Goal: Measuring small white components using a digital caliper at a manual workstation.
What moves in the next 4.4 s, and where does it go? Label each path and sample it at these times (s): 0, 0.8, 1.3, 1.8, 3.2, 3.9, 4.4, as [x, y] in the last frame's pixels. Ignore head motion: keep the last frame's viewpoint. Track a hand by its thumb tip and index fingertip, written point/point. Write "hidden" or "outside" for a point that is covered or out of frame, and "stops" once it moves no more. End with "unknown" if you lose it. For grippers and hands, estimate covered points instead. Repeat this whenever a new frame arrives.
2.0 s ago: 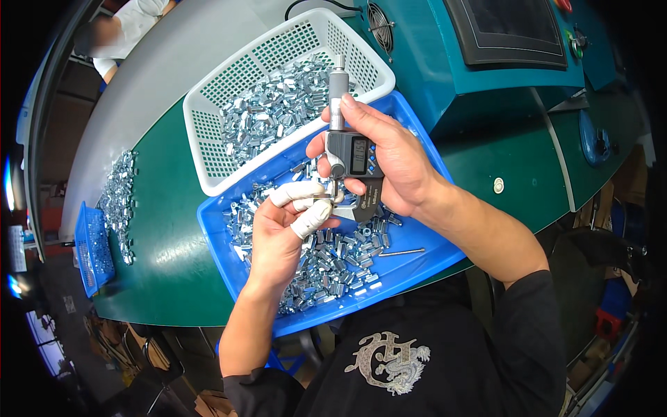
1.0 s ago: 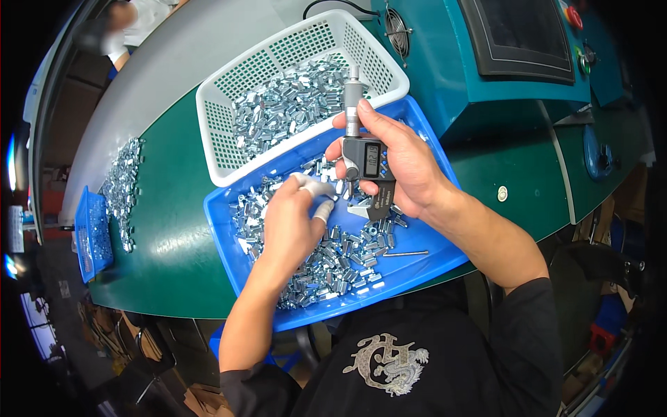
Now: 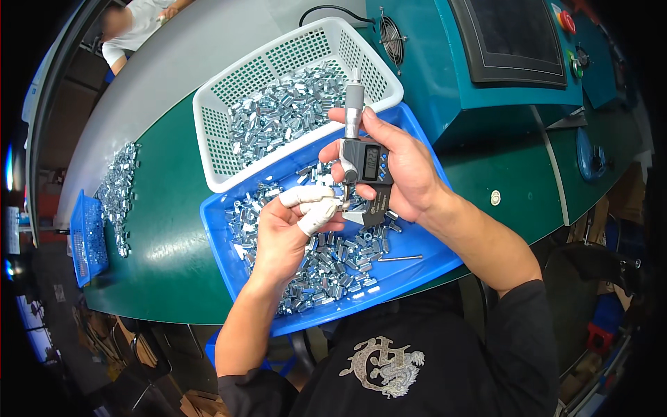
left hand: [328, 205]/[330, 192] [332, 210]/[332, 192] [333, 210]/[333, 192] [335, 211]/[336, 196] [331, 213]/[325, 199] [341, 210]/[344, 198] [344, 211]/[348, 197]
right hand: [375, 106]/[332, 118] [372, 106]/[336, 124] [377, 103]/[339, 124] [366, 107]/[341, 129] [370, 111]/[345, 131] [382, 107]/[341, 125] [376, 110]/[346, 131]

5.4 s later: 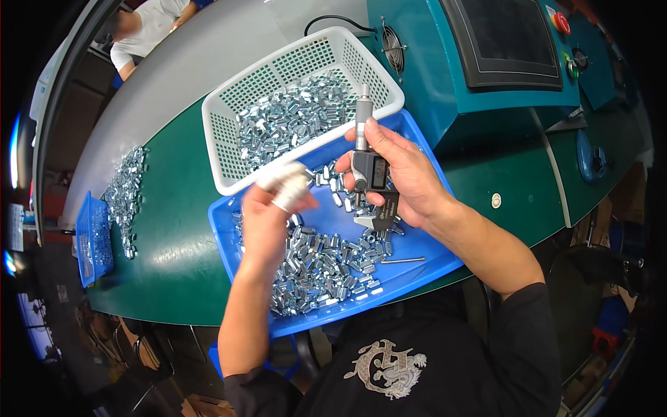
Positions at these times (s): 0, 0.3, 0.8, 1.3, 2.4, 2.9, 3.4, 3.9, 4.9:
digital micrometer: [371, 171] [371, 172] [374, 174] [378, 172] [377, 172] [373, 174] [376, 174] [381, 169] [348, 132]
small silver metal part: hidden hidden hidden [341, 191] hidden [355, 209] hidden hidden hidden
left hand: [302, 181]/[298, 167] [324, 201]/[317, 187] [333, 209]/[329, 196] [343, 202]/[340, 191] unknown
right hand: [374, 120]/[349, 137] [374, 120]/[349, 137] [374, 122]/[351, 138] [384, 118]/[353, 135] [385, 117]/[357, 138] [380, 120]/[353, 138] [380, 119]/[352, 140] [387, 114]/[357, 131] [357, 76]/[327, 96]

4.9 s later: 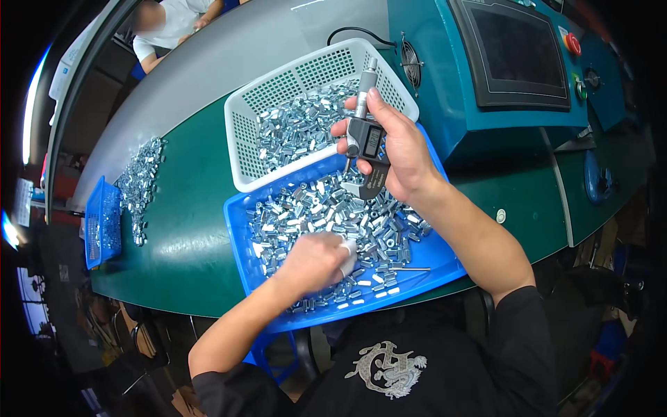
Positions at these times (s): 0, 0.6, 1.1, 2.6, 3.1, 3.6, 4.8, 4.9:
digital micrometer: [366, 141] [377, 141] [387, 135] [382, 151] [373, 153] stops
small silver metal part: hidden hidden [341, 164] [356, 182] [350, 187] [351, 189] hidden hidden
left hand: [351, 259]/[341, 256] [349, 207]/[335, 199] [337, 167]/[346, 159] [344, 186]/[352, 174] [343, 194]/[349, 177] [343, 195]/[348, 179] [314, 177]/[307, 165] [323, 185]/[315, 173]
right hand: [378, 89]/[348, 105] [383, 91]/[357, 105] [396, 91]/[374, 102] [393, 103]/[357, 112] [384, 105]/[350, 116] [378, 105]/[355, 122] stops

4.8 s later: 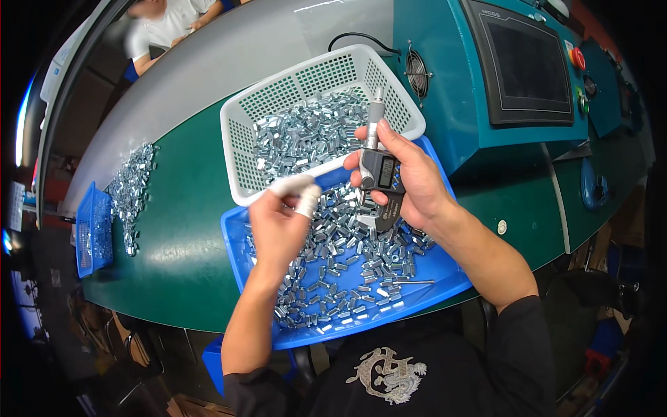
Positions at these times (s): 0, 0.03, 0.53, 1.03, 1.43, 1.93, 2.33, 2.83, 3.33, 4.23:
small silver metal part: hidden hidden [344, 205] [348, 199] [355, 208] [354, 209] [357, 207] [317, 174] hidden hidden
left hand: [314, 192]/[306, 179] [323, 200]/[314, 187] [345, 215]/[333, 205] [346, 208]/[349, 190] [347, 215]/[350, 200] [348, 217]/[351, 201] [349, 215]/[351, 201] [314, 189]/[306, 169] [350, 229]/[338, 211] [348, 211]/[343, 206]

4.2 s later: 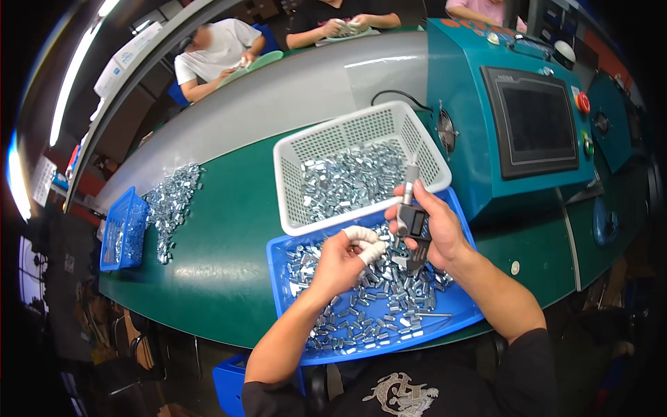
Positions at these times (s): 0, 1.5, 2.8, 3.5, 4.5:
small silver metal part: hidden hidden hidden [385, 240] [393, 252]
left hand: [382, 249]/[377, 244] [386, 252]/[390, 242] [361, 255]/[356, 243] [381, 249]/[383, 236] [386, 254]/[391, 243]

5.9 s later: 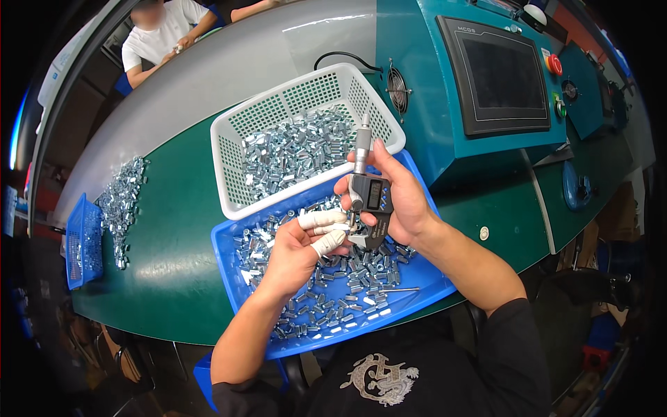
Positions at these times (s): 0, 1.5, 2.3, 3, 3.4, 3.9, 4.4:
left hand: [340, 233]/[345, 217] [327, 237]/[322, 225] [339, 231]/[343, 219] [340, 231]/[344, 220] [333, 227]/[334, 215] [333, 244]/[327, 234] [341, 231]/[341, 213]

